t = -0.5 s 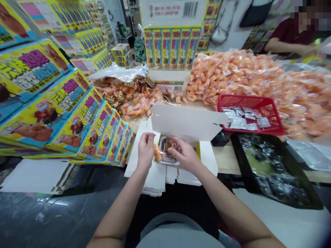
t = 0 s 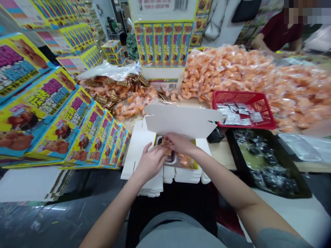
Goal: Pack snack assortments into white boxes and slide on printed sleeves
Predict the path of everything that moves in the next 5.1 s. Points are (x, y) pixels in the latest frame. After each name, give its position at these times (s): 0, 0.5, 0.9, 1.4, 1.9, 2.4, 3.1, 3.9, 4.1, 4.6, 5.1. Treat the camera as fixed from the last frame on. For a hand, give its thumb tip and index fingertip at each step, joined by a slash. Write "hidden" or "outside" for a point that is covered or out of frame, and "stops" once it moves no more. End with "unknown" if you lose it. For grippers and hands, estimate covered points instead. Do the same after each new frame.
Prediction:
yellow printed snack box with white interior: (177, 145) (177, 145) (179, 143) (177, 150) (175, 142) (172, 138) (175, 137) (175, 147) (175, 146) (181, 144) (183, 145)
left hand: (164, 156)/(167, 150) (177, 160)/(177, 146) (157, 120)/(154, 117) (156, 151)/(161, 141) (161, 150)/(161, 138) (162, 139)/(158, 130) (158, 133)/(151, 119) (157, 165)/(161, 151) (170, 169)/(169, 152) (181, 149)/(199, 137) (184, 149)/(198, 137)
right hand: (170, 144)/(166, 139) (216, 142)/(216, 137) (207, 128)/(204, 128) (198, 159)/(199, 145) (196, 155)/(194, 143) (198, 118)/(193, 123) (201, 134)/(197, 128) (202, 137)/(199, 136) (196, 135)/(196, 126) (222, 128)/(221, 131) (226, 137)/(217, 140)

